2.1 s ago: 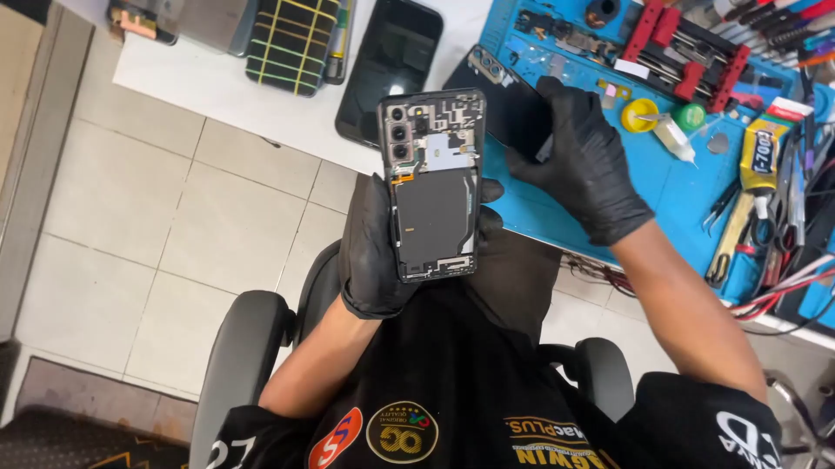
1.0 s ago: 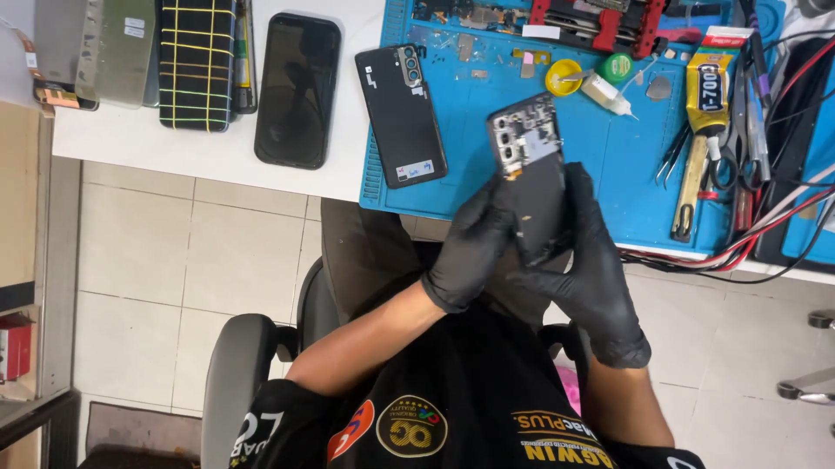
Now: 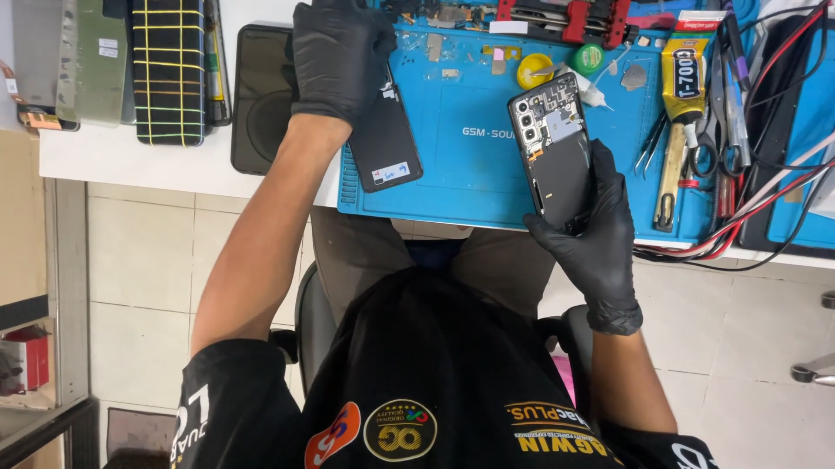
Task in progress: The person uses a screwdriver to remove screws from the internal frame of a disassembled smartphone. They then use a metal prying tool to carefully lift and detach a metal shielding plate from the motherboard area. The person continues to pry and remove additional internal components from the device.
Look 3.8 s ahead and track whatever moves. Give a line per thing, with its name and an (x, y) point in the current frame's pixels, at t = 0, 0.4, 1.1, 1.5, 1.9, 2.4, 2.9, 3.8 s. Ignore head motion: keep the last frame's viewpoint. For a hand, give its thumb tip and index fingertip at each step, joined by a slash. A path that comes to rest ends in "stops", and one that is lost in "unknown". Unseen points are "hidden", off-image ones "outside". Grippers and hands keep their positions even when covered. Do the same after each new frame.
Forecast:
opened smartphone with exposed internals: (553, 154) (532, 162) (517, 161) (496, 185) (472, 226) (442, 223) (456, 218) (511, 212)
black phone back cover with sticker: (380, 124) (380, 120) (354, 113) stops
left hand: (384, 30)/(378, 36) (391, 68)/(350, 9) (463, 178)/(415, 118) (499, 216)/(491, 174) (466, 242)/(470, 204) (433, 240)/(428, 199) (440, 234)/(435, 187) (424, 182)/(492, 159)
right hand: (529, 218)/(601, 145) (522, 221)/(584, 144) (492, 220)/(570, 166) (521, 222)/(549, 188) (493, 120)/(483, 84) (449, 67)/(403, 42) (462, 59)/(458, 56) (551, 224)/(633, 117)

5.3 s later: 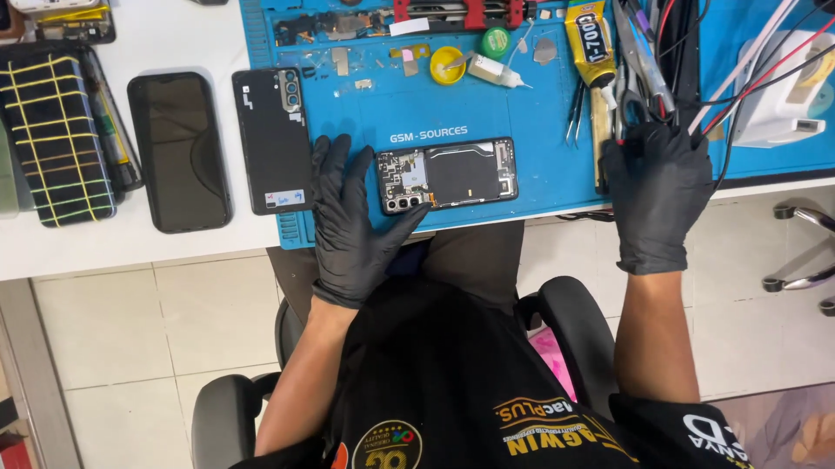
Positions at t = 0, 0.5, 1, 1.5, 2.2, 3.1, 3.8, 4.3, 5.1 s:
opened smartphone with exposed internals: (446, 176) (446, 176) (434, 178) (439, 179) (436, 180) (443, 177) (434, 181) (430, 183) (422, 187)
precision screwdriver with red cap: hidden (688, 137) (431, 129) (436, 124) (440, 130) (431, 145) (432, 152) (430, 136) (417, 143)
left hand: (423, 203)/(368, 150) (408, 214)/(340, 149) (417, 208)/(337, 147) (447, 204)/(376, 111) (432, 208)/(395, 113) (425, 193)/(408, 109) (422, 219)/(356, 128) (421, 221)/(354, 130) (268, 172)/(262, 191)
right hand: (615, 139)/(631, 146) (738, 121)/(721, 112) (440, 108)/(432, 85) (447, 101)/(439, 77) (447, 111)/(440, 88) (407, 130)/(427, 127) (401, 138)/(386, 113) (417, 153)/(398, 102) (440, 123)/(454, 147)

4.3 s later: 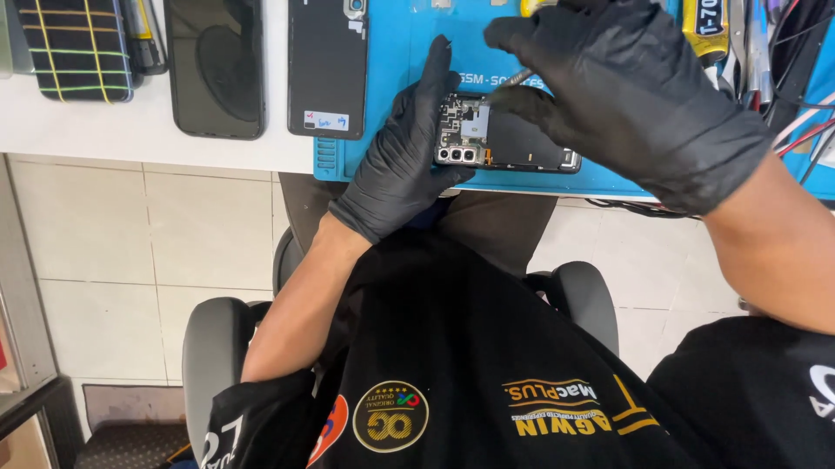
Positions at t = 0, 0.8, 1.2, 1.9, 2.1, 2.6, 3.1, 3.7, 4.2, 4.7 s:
precision screwdriver with red cap: (526, 76) (518, 80) (517, 124) (501, 136) (507, 127) (504, 132) (516, 132) (512, 129) (513, 129) (505, 153)
left hand: (476, 174)/(440, 50) (321, 82)/(314, 102) (323, 66)/(336, 32) (472, 157)/(445, 91) (475, 159)/(443, 92) (472, 154)/(453, 102) (483, 138)/(477, 135) (332, 54)/(322, 24) (423, 131)/(440, 89) (429, 141)/(437, 98)
right hand: (503, 94)/(500, 25) (552, 60)/(566, 93) (519, 125)/(516, 107) (480, 136)/(501, 117) (511, 139)/(489, 81) (491, 128)/(527, 121) (516, 141)/(508, 115) (515, 124)/(498, 121) (523, 118)/(514, 119) (475, 146)/(472, 126)

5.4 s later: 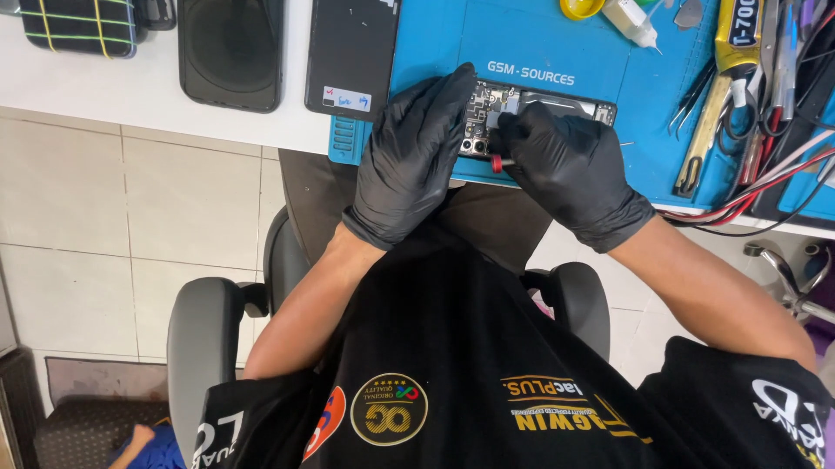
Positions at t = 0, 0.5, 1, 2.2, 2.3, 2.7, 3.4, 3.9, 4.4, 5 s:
precision screwdriver with red cap: (522, 159) (535, 132) (564, 117) (557, 125) (557, 125) (532, 131) (526, 128) (526, 120) (529, 86) (516, 116)
left hand: (457, 122)/(466, 79) (455, 123)/(463, 78) (450, 120)/(457, 73) (451, 120)/(456, 74) (449, 120)/(455, 77) (448, 121)/(457, 75) (442, 121)/(449, 77) (462, 129)/(459, 82) (384, 73)/(410, 23) (351, 23)/(342, 40)
right hand: (494, 129)/(520, 129) (526, 119)/(522, 99) (534, 105)/(602, 27) (525, 119)/(565, 53) (526, 121)/(565, 56) (503, 143)/(534, 86) (504, 133)/(502, 67) (533, 135)/(523, 92) (542, 73)/(540, 73) (517, 109)/(520, 96)

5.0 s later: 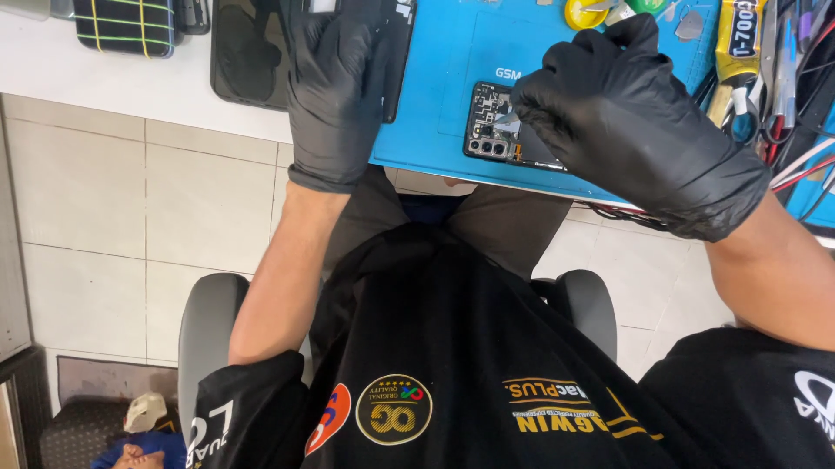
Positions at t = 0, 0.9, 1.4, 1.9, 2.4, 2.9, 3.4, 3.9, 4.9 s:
precision screwdriver with red cap: (522, 116) (515, 110) (511, 106) (510, 115) (522, 110) (524, 105) (527, 100) (507, 96) (532, 94)
left hand: (370, 27)/(361, 43) (460, 128)/(462, 97) (457, 128)/(463, 93) (450, 109)/(472, 88) (425, 102)/(462, 72) (460, 112)/(468, 82) (464, 116)/(464, 83) (463, 116)/(464, 82) (457, 94)/(476, 68)
right hand: (523, 110)/(526, 97) (476, 119)/(475, 95) (476, 124)/(514, 102) (502, 118)/(498, 96) (517, 102)/(532, 110) (503, 107)/(479, 57) (483, 124)/(492, 69) (495, 88)/(542, 83) (539, 70)/(558, 80)

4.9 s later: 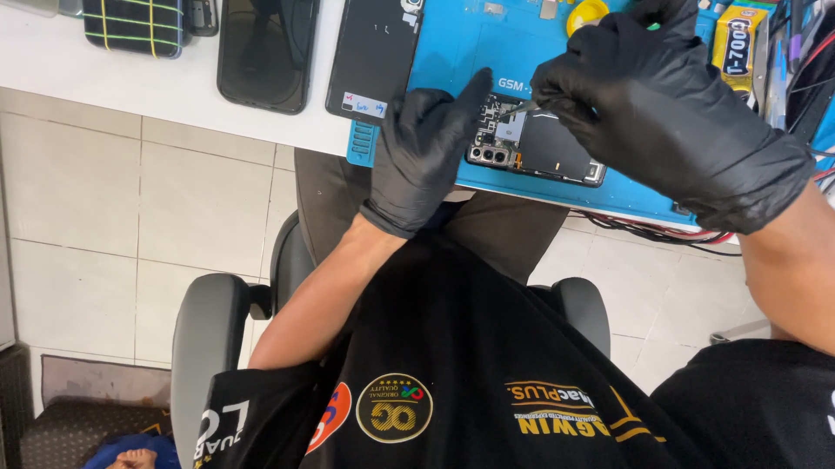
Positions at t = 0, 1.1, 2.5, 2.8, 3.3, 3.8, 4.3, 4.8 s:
precision screwdriver with red cap: (536, 104) hidden (512, 98) (537, 86) (531, 102) (546, 108) (541, 100) (538, 94)
left hand: (461, 102)/(482, 78) (457, 119)/(481, 97) (448, 118)/(473, 92) (454, 119)/(473, 93) (466, 99)/(495, 72) (421, 65)/(440, 30) (399, 40)/(385, 4) (453, 120)/(476, 96)
right hand: (543, 82)/(561, 92) (506, 100)/(511, 80) (509, 93)/(506, 75) (522, 102)/(503, 54) (535, 85)/(555, 105) (551, 80)/(560, 86) (559, 75)/(572, 101) (534, 109)/(513, 46)

